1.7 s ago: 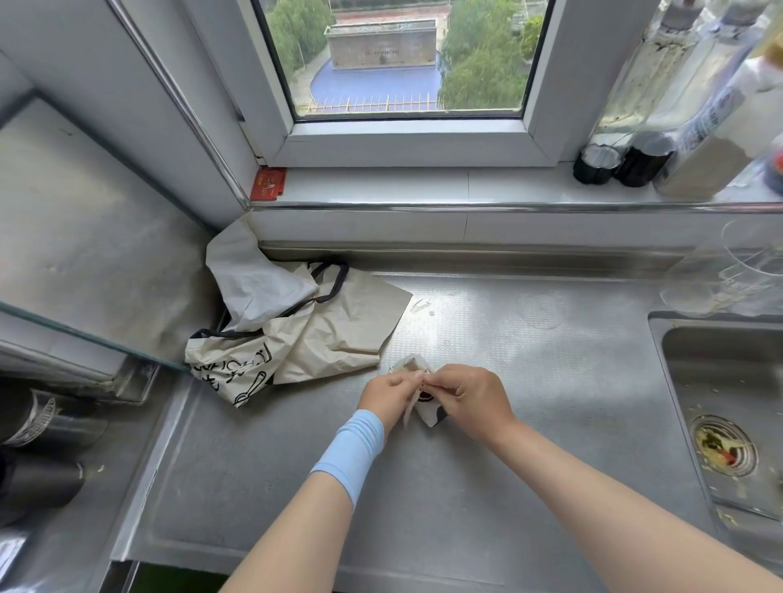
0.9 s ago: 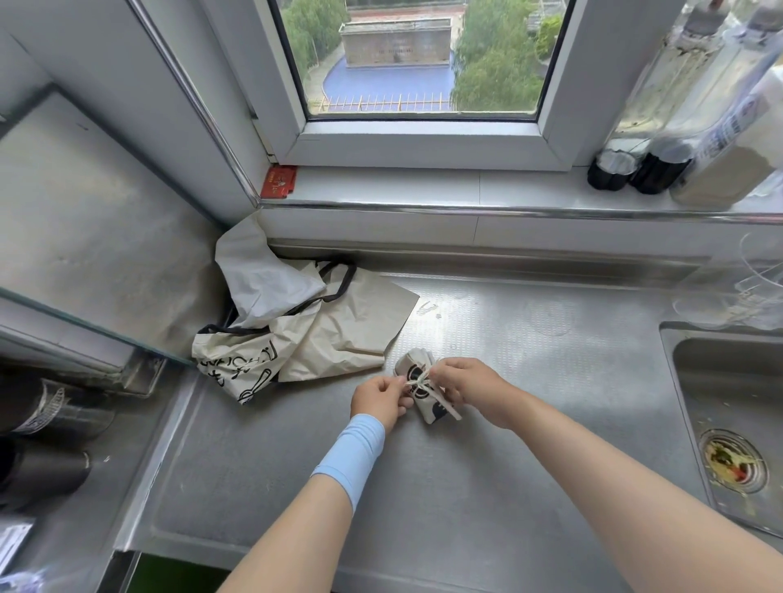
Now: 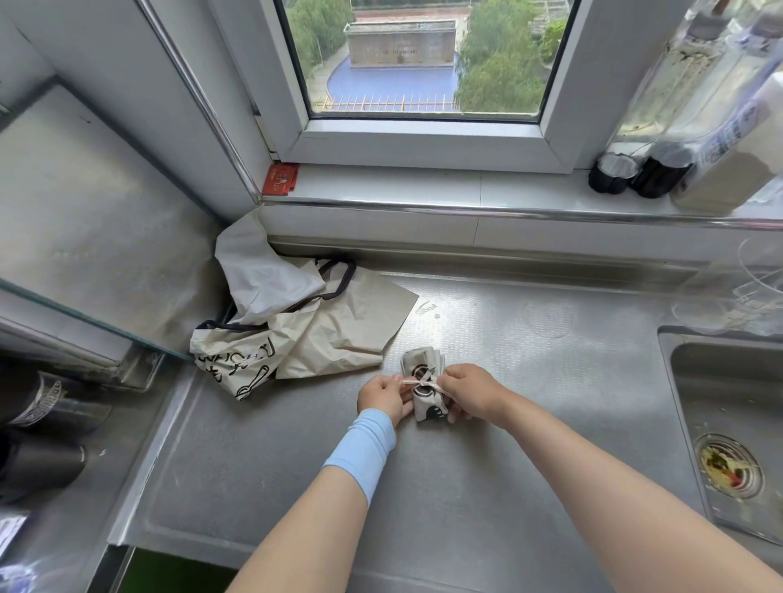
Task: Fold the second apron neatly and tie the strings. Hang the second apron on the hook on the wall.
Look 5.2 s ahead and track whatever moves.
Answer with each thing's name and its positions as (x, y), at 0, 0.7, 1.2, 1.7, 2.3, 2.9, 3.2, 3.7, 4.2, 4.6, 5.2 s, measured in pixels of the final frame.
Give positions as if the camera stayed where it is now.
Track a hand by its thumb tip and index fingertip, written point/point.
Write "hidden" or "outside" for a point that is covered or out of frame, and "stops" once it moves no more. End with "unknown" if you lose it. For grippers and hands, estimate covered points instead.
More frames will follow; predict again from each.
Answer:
rolled beige apron with white strings: (426, 385) (428, 383) (371, 334) (185, 238) outside hidden hidden hidden hidden hidden hidden
left hand: (397, 378)/(404, 382) (407, 388)/(410, 381) (367, 365)/(367, 308) (158, 263)/(168, 216) outside unknown
right hand: (442, 381)/(445, 395) (430, 353)/(448, 332) (381, 307)/(388, 317) (192, 221)/(148, 212) outside unknown

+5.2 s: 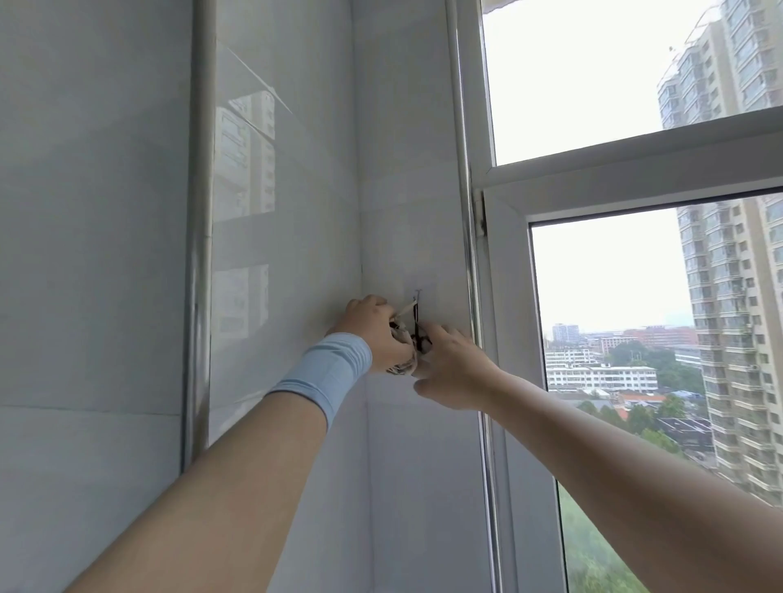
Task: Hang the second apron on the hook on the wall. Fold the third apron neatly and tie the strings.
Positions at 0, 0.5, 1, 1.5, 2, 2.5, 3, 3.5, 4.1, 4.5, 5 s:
rolled beige apron with white strings: (401, 347) (395, 333) (391, 329) (394, 350) stops
left hand: (398, 338)/(395, 324) (405, 351)/(401, 322) (404, 350)/(406, 334) outside outside outside outside outside outside unknown
right hand: (425, 377)/(418, 345) (443, 363)/(427, 331) (448, 357)/(432, 330) outside outside outside outside outside outside outside unknown

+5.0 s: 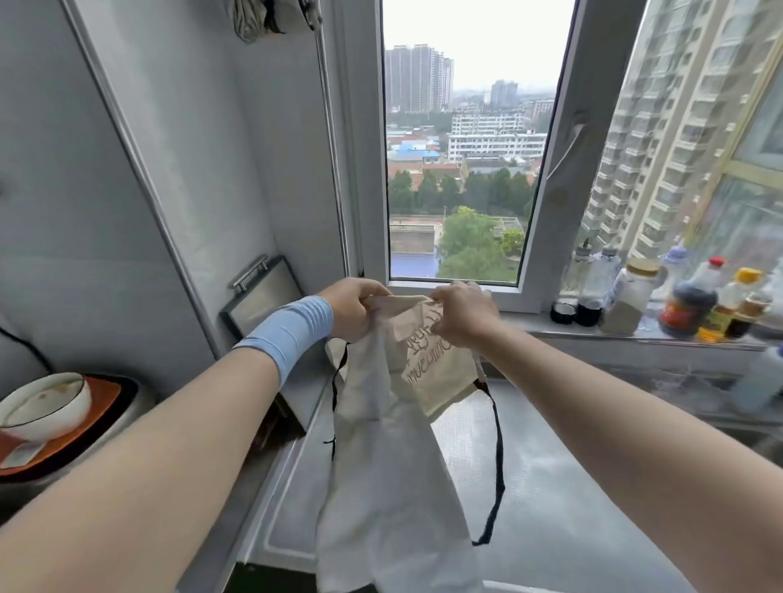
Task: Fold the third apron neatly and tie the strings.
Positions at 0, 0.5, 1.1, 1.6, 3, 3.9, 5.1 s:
beige printed apron with black straps: (394, 434) (424, 416) (465, 414) (453, 410) (379, 407) (409, 443) (442, 416)
left hand: (367, 307)/(396, 303) (394, 318)/(389, 288) (426, 309)/(427, 301) (399, 271)/(400, 284) (287, 196)/(295, 196) (310, 256)/(331, 248) (381, 276)/(389, 275)
right hand: (435, 323)/(428, 305) (431, 299)/(413, 300) (420, 293)/(421, 286) (444, 326)/(459, 295) (463, 243)/(461, 237) (505, 302)/(480, 299) (450, 246)/(448, 266)

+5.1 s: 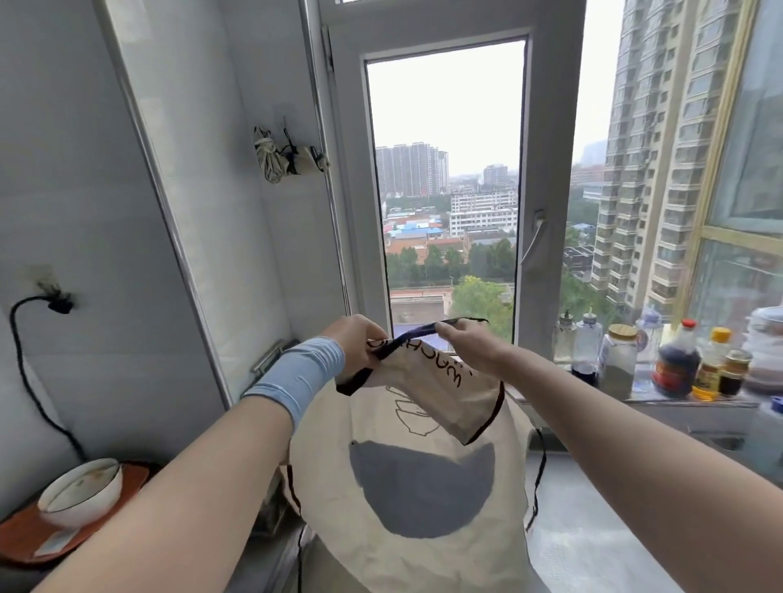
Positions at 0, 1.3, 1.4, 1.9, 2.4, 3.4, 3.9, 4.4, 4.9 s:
beige printed apron with black straps: (414, 465) (370, 484) (369, 486) (405, 505) (434, 473) (411, 550) (414, 563) (432, 570) (456, 572)
left hand: (376, 358)/(384, 357) (310, 349)/(332, 342) (310, 350)/(332, 344) (354, 388)/(359, 390) (391, 374)/(395, 371) outside outside outside (431, 585)/(429, 560)
right hand: (431, 330)/(432, 345) (421, 364)/(427, 360) (427, 350)/(434, 345) (486, 390)/(488, 386) (470, 367)/(471, 368) outside/(464, 592) outside outside (493, 576)/(489, 552)

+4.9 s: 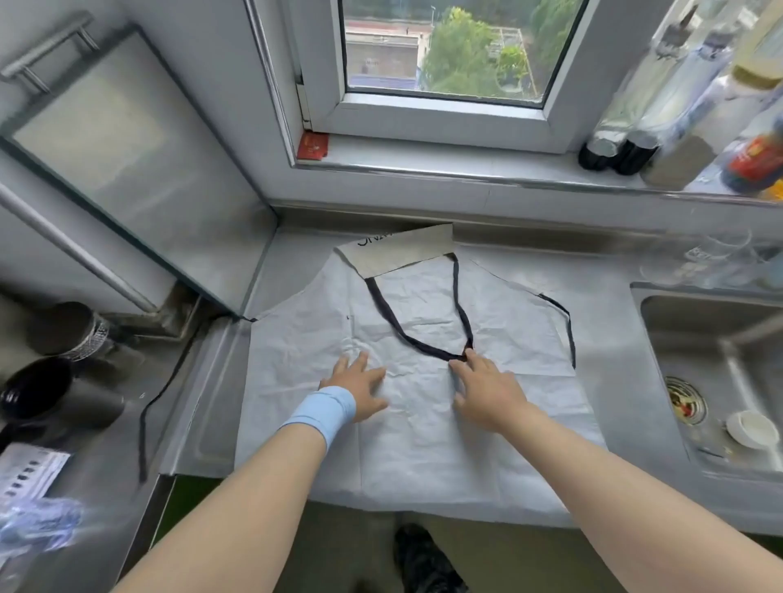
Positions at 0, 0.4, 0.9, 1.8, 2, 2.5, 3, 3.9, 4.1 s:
beige printed apron with black straps: (414, 385) (413, 361) (413, 366) (421, 366) (419, 363) (436, 337) (442, 342) (443, 365) (434, 375)
left hand: (384, 400)/(383, 370) (405, 333)/(417, 314) (373, 301)/(375, 311) (374, 297)/(382, 285) (378, 323)/(376, 288) (383, 294)/(368, 266) (360, 300)/(357, 285) (295, 403)/(277, 394) (296, 413)/(281, 399)
right hand: (457, 393)/(455, 364) (456, 345)/(452, 348) (437, 318)/(433, 295) (455, 298)/(445, 281) (433, 308)/(433, 281) (443, 272)/(449, 244) (427, 286)/(424, 257) (377, 425)/(379, 407) (361, 451)/(369, 432)

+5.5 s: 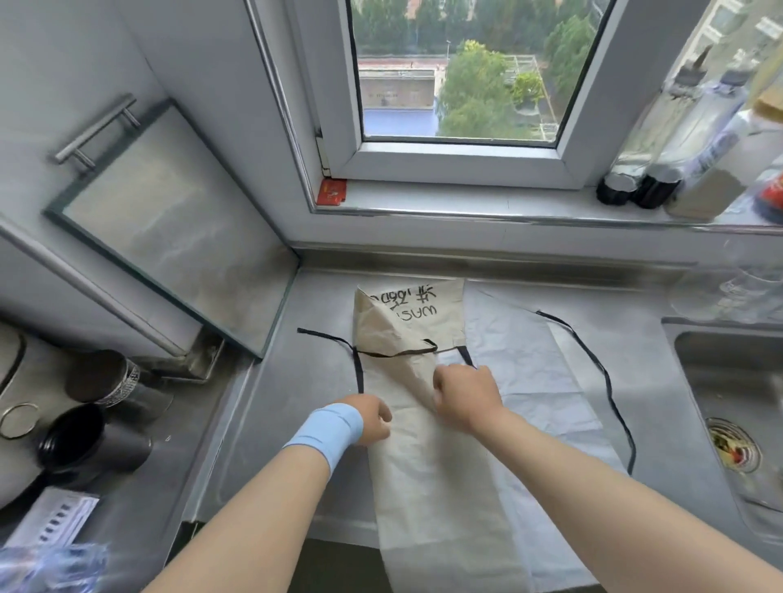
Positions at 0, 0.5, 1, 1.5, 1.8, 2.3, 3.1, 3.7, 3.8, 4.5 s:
beige printed apron with black straps: (465, 428) (441, 392) (438, 369) (432, 370) (430, 360) (435, 360) (444, 368) (444, 363) (444, 365) (462, 405)
left hand: (386, 426)/(388, 417) (339, 321)/(343, 314) (373, 311)/(372, 317) (364, 320)/(349, 292) (356, 285)/(366, 276) (354, 277)/(356, 264) (359, 289)/(367, 287) (378, 311)/(375, 283) (380, 308)/(380, 279) (396, 399)/(398, 372)
right hand: (439, 387)/(437, 386) (359, 288)/(364, 291) (370, 265)/(381, 278) (359, 289)/(355, 278) (366, 288)/(365, 268) (376, 274)/(373, 273) (422, 282)/(419, 284) (420, 277)/(407, 276) (426, 287)/(411, 285) (427, 406)/(421, 364)

